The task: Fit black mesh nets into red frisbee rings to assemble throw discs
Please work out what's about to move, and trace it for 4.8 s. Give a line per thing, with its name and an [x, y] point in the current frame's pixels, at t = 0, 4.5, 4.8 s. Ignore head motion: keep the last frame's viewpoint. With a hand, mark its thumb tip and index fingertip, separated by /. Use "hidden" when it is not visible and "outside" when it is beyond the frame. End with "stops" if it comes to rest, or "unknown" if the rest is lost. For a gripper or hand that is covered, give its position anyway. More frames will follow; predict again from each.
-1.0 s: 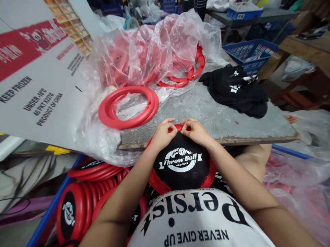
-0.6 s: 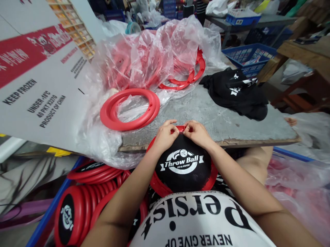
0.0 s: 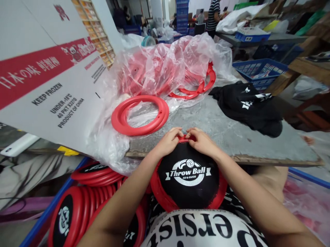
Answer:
red ring with black Throw Ball mesh net: [188, 175] [168, 156] [182, 171]
left hand: [177, 140]/[183, 140] [173, 139]/[171, 139] [174, 146]/[171, 147]

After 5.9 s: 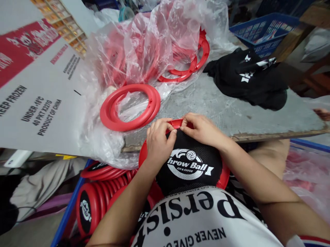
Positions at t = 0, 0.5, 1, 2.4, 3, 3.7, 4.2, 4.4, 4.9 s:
red ring with black Throw Ball mesh net: [186, 163] [187, 165] [193, 164] [195, 155] [195, 155] [197, 156] [201, 156] stops
left hand: [173, 130]/[173, 133] [172, 129]/[173, 133] [184, 135]/[183, 135] [183, 125]/[185, 126] [182, 124]/[184, 125] [178, 132]/[181, 131] [182, 132]/[186, 130] [185, 130]/[186, 130] [182, 127]/[184, 129]
right hand: [182, 127]/[184, 129] [186, 126]/[187, 129] [187, 131]/[185, 131] [192, 125]/[192, 127] [192, 123]/[192, 125] [192, 123]/[189, 124] [188, 127]/[189, 128] stops

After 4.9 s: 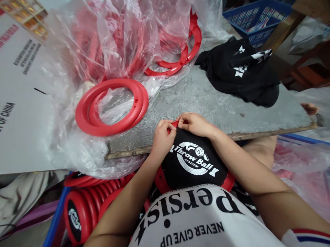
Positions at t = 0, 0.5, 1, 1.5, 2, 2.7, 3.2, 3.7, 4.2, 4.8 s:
red ring with black Throw Ball mesh net: [193, 160] [192, 160] [195, 160] [193, 160] [193, 160] [193, 160] [194, 160] [192, 155] [189, 151] [191, 164]
left hand: [173, 128]/[175, 131] [171, 128]/[174, 131] [176, 131]/[175, 134] [171, 134]/[172, 135] [168, 132]/[170, 134] [168, 132]/[170, 133] [168, 130]/[171, 131] [171, 141]/[170, 135] [179, 141]/[178, 133] [176, 136]/[176, 137]
right hand: [180, 126]/[180, 127] [180, 126]/[181, 128] [180, 125]/[180, 127] [182, 125]/[177, 124] [175, 131]/[174, 131] [175, 128]/[176, 130] [175, 129]/[174, 130] [188, 119]/[186, 120] [191, 124]/[194, 126] [183, 125]/[180, 125]

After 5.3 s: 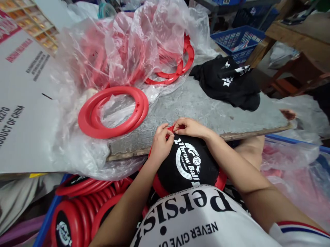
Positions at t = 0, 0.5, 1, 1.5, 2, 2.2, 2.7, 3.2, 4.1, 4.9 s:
left hand: [171, 135]/[173, 137] [170, 136]/[172, 137] [170, 134]/[171, 135] [168, 132]/[171, 135] [168, 131]/[170, 134] [165, 138]/[167, 137] [173, 140]/[175, 137] [177, 138]/[177, 136] [176, 129]/[178, 131] [176, 128]/[177, 130]
right hand: [177, 132]/[175, 131] [176, 135]/[176, 132] [176, 132]/[176, 132] [175, 131]/[177, 132] [175, 129]/[177, 131] [179, 128]/[181, 130] [188, 124]/[190, 126] [190, 128]/[192, 130] [183, 129]/[184, 130] [184, 127]/[185, 129]

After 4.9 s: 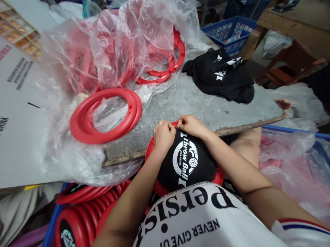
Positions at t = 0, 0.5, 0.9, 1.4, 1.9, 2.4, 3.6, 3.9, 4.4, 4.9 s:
red ring with black Throw Ball mesh net: [186, 161] [185, 161] [186, 161] [186, 161] [186, 161] [186, 161] [180, 157] [182, 158] [183, 156] [185, 160]
left hand: [171, 127]/[172, 130] [175, 135]/[173, 135] [167, 132]/[169, 134] [166, 132]/[168, 133] [165, 130]/[167, 132] [166, 131]/[168, 133] [165, 137]/[166, 138] [171, 138]/[167, 138] [170, 137]/[167, 139] [163, 138]/[164, 139]
right hand: [179, 126]/[180, 128] [180, 126]/[181, 127] [179, 125]/[178, 126] [173, 129]/[174, 130] [173, 127]/[173, 129] [174, 126]/[174, 129] [170, 134]/[171, 133] [169, 134]/[171, 134] [169, 133]/[171, 134] [172, 132]/[167, 132]

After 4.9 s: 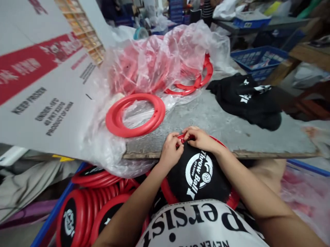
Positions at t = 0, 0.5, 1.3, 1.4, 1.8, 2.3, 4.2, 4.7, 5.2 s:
red ring with black Throw Ball mesh net: [199, 173] [200, 173] [199, 174] [200, 173] [199, 173] [200, 173] [191, 173] stops
left hand: [180, 145]/[181, 146] [179, 143]/[180, 144] [178, 140]/[179, 142] [177, 141]/[179, 142] [175, 144]/[178, 141] [172, 150]/[177, 148] [181, 145]/[178, 147] stops
right hand: [189, 142]/[185, 141] [185, 141]/[186, 142] [185, 138]/[186, 141] [185, 138]/[186, 141] [186, 137]/[182, 138] [182, 144]/[180, 144] unknown

